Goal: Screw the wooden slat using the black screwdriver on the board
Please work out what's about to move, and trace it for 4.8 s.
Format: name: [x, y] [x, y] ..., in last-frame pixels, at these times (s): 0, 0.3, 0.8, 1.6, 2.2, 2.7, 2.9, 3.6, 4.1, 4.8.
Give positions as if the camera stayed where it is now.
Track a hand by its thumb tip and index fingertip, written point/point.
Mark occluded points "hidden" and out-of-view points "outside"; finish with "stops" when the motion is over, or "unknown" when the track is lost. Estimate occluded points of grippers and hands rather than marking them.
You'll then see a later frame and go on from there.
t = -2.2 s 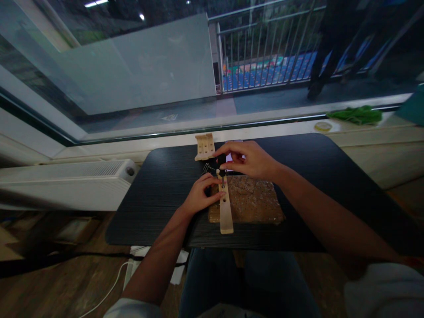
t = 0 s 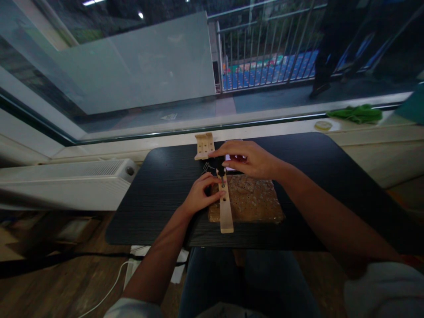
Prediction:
right hand: [222, 164]/[207, 157] [223, 163]/[207, 156] [219, 165]/[211, 156] [216, 167]/[218, 156] [215, 167]/[211, 158] [225, 162]/[208, 154] [223, 163]/[209, 155] [222, 165]/[212, 157] [218, 169]/[220, 156] [215, 168]/[217, 154]

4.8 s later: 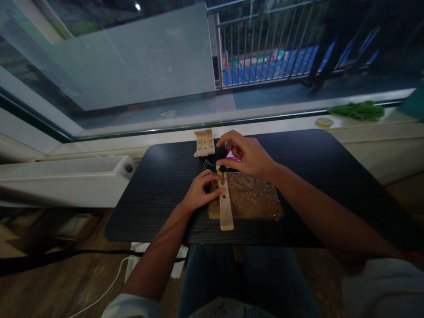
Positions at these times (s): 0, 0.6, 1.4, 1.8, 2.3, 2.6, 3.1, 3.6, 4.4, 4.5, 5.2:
right hand: [215, 165]/[217, 150] [223, 161]/[213, 153] [222, 162]/[208, 154] [220, 162]/[210, 152] [218, 165]/[214, 152] [216, 166]/[217, 152] [215, 164]/[220, 152] [214, 165]/[213, 154] [222, 161]/[210, 155] [222, 161]/[211, 155] [220, 163]/[214, 152]

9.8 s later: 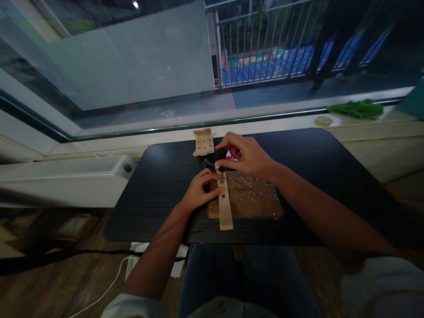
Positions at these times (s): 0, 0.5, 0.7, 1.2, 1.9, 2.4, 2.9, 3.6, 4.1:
right hand: [214, 164]/[216, 151] [213, 165]/[220, 151] [213, 165]/[219, 151] [215, 165]/[215, 152] [223, 161]/[215, 152] [224, 160]/[210, 152] [220, 164]/[215, 152] [217, 166]/[223, 152] [215, 165]/[226, 152]

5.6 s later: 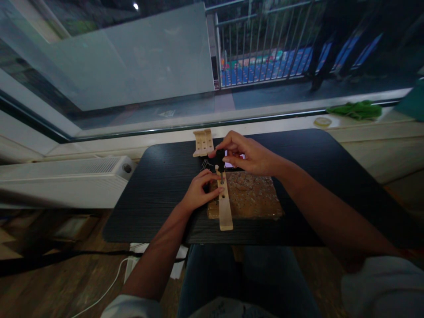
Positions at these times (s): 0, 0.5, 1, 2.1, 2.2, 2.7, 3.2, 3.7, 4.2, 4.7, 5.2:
right hand: [223, 160]/[217, 152] [221, 163]/[213, 153] [217, 165]/[216, 153] [216, 170]/[209, 156] [219, 169]/[208, 156] [221, 165]/[209, 156] [222, 166]/[207, 154] [221, 166]/[207, 156] [218, 167]/[210, 155] stops

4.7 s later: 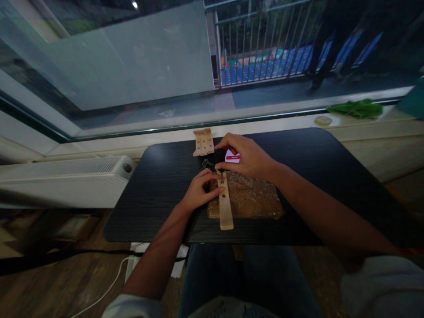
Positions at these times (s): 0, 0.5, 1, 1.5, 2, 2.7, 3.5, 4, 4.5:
right hand: [216, 167]/[215, 152] [215, 166]/[212, 153] [222, 162]/[212, 154] [224, 162]/[210, 152] [220, 164]/[210, 154] [215, 167]/[214, 155] [214, 166]/[212, 155] [224, 160]/[213, 154] [222, 161]/[209, 154]

